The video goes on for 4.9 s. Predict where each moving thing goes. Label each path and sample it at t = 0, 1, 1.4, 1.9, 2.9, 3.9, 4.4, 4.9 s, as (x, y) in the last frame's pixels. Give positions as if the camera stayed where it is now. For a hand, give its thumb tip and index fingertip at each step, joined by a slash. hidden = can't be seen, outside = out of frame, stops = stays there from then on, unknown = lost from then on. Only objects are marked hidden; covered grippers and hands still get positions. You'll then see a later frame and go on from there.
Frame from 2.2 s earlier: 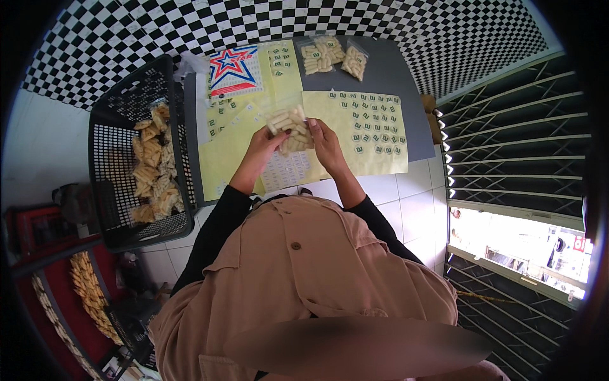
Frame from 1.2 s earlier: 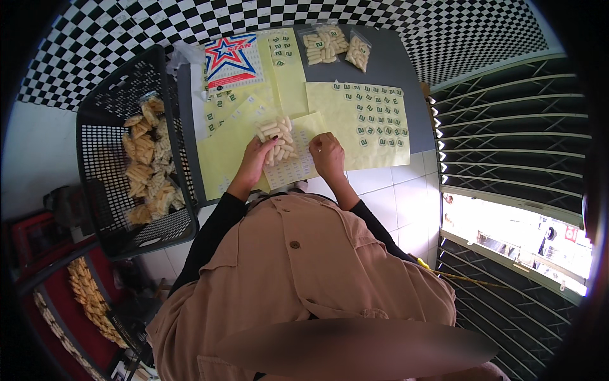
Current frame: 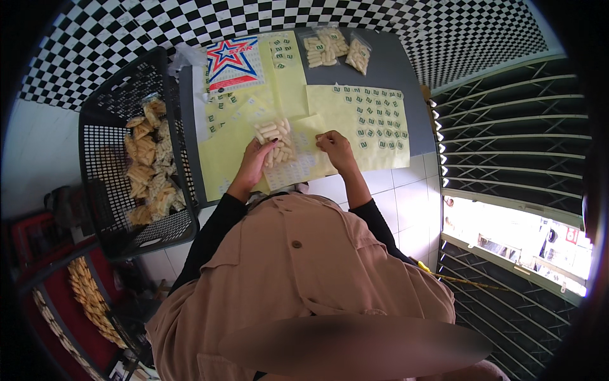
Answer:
clear bag of pale snack sticks: (275, 141) (277, 123) (279, 125) (279, 131) (297, 147) stops
round green logo sticker: hidden hidden hidden hidden hidden (333, 85) (337, 78) (340, 103)
left hand: (274, 143)/(276, 134) (281, 138)/(276, 119) (283, 138)/(278, 115) (283, 141)/(283, 117) (315, 124)/(311, 102) (320, 130)/(321, 115) (320, 129)/(321, 113) (291, 131)/(286, 112)
right hand: (320, 139)/(320, 139) (299, 110)/(302, 107) (297, 112)/(300, 107) (297, 114)/(300, 112) (336, 102)/(340, 96) (334, 85)/(336, 85) (340, 79)/(343, 77) (344, 102)/(342, 101)

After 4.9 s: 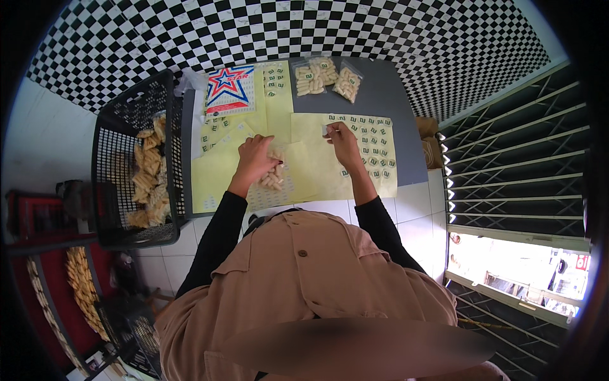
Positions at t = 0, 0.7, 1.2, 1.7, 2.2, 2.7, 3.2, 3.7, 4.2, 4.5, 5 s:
clear bag of pale snack sticks: (271, 172) (271, 172) (271, 172) (267, 169) (271, 161) (272, 159) (275, 159) (286, 158) (328, 82) stops
round green logo sticker: (326, 130) (291, 153) (290, 161) (292, 166) (280, 166) (277, 161) (281, 162) (288, 156) hidden hidden hidden
left hand: (277, 156)/(274, 138) (288, 150)/(290, 154) (285, 157)/(284, 157) (262, 151)/(257, 148) (271, 167)/(258, 145) (273, 166)/(271, 148) (278, 164)/(277, 149) (283, 155)/(281, 146) (248, 149)/(252, 150) (206, 164)/(211, 168) (128, 171)/(133, 173)
right hand: (330, 129)/(328, 129) (298, 162)/(299, 157) (294, 164)/(299, 163) (294, 168)/(298, 168) (286, 168)/(289, 167) (283, 163)/(287, 162) (286, 164)/(294, 161) (293, 154)/(299, 164) (337, 78)/(348, 82) (329, 85)/(340, 79) (324, 114)/(324, 107)

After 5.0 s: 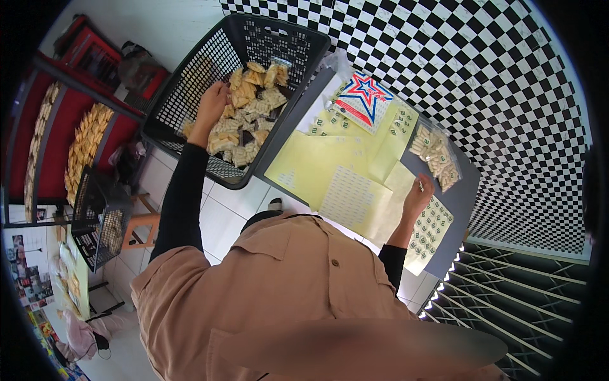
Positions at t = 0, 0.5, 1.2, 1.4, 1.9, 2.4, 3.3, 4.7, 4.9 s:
clear bag of pale snack sticks: hidden hidden hidden (255, 95) (282, 86) (335, 186) (334, 188) (354, 190) (356, 189)
left hand: (228, 88)/(229, 92) (260, 115)/(260, 113) (262, 110)/(259, 108) (263, 96)/(256, 90) (282, 79)/(282, 74) (337, 170)/(336, 172) (336, 172)/(334, 173) (359, 184)/(365, 179) (357, 186)/(364, 179)
right hand: (417, 180)/(421, 174) (410, 220)/(414, 215) (394, 238)/(399, 233) (395, 227)/(400, 223) (376, 208)/(382, 204) (361, 208)/(368, 206) (365, 206)/(367, 206) (376, 190)/(384, 188) (374, 190)/(382, 188)

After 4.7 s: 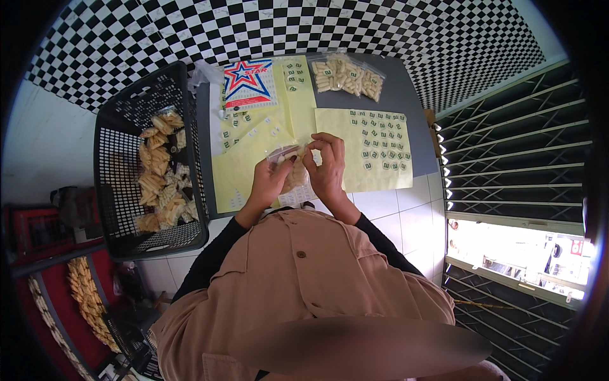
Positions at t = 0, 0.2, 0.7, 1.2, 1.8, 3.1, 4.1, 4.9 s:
clear bag of pale snack sticks: (290, 169) (291, 166) (293, 167) (299, 175) (306, 167) (306, 167) (306, 167) (297, 148)
round green logo sticker: hidden hidden hidden hidden hidden hidden (373, 150) (320, 158)
left hand: (292, 160)/(294, 150) (292, 162)/(294, 151) (291, 160)/(296, 151) (295, 160)/(301, 157) (300, 150)/(288, 132) (352, 177)/(355, 162) (345, 166)/(345, 150) (296, 152)/(287, 140)
right hand: (309, 152)/(313, 146) (307, 154)/(312, 148) (310, 149)/(318, 139) (315, 149)/(311, 152) (363, 160)/(366, 155) (365, 158)/(372, 153) (375, 152)/(374, 151) (326, 159)/(321, 158)

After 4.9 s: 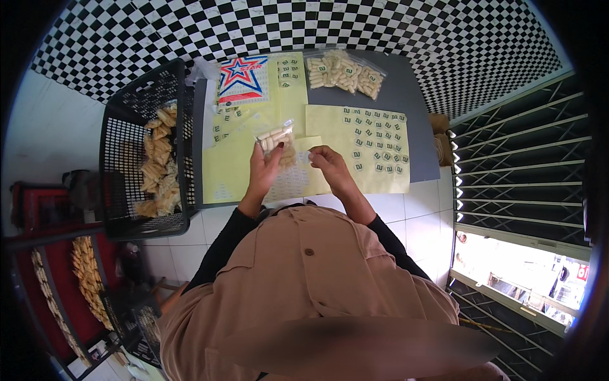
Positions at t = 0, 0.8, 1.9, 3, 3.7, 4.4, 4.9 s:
clear bag of pale snack sticks: (279, 144) (274, 143) (285, 146) (354, 70) (347, 74) stops
round green logo sticker: (306, 155) (276, 147) (291, 150) hidden hidden hidden hidden
left hand: (281, 148)/(274, 136) (266, 143)/(274, 135) (283, 145)/(283, 136) (228, 155)/(232, 147) (171, 176)/(168, 173) (191, 160)/(187, 162) (159, 135)/(161, 132)
right hand: (311, 156)/(308, 155) (285, 147)/(286, 151) (295, 151)/(302, 153) (357, 67)/(371, 67) (344, 111)/(345, 107) (356, 166)/(359, 160) (311, 147)/(314, 140)

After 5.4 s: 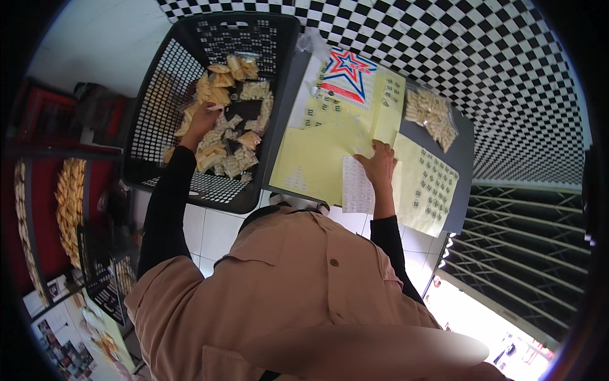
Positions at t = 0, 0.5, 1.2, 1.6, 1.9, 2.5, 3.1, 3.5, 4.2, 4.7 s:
clear bag of pale snack sticks: hidden hidden (249, 107) (250, 62) (359, 130) (379, 174) stops
left hand: (220, 110)/(215, 106) (256, 117)/(253, 109) (256, 105)/(253, 100) (225, 68)/(228, 58) (297, 121)/(314, 106) (361, 161)/(371, 147) (372, 172)/(374, 163) (382, 174)/(388, 164) (385, 173)/(387, 162) (380, 165)/(385, 154)
right hand: (358, 158)/(375, 142) (369, 154)/(381, 142) (393, 185)/(400, 179) (392, 189)/(403, 181) (379, 187)/(398, 172) (384, 177)/(389, 158) (392, 184)/(398, 178) (394, 184)/(399, 178) (394, 184)/(396, 183) (398, 182)/(400, 180)

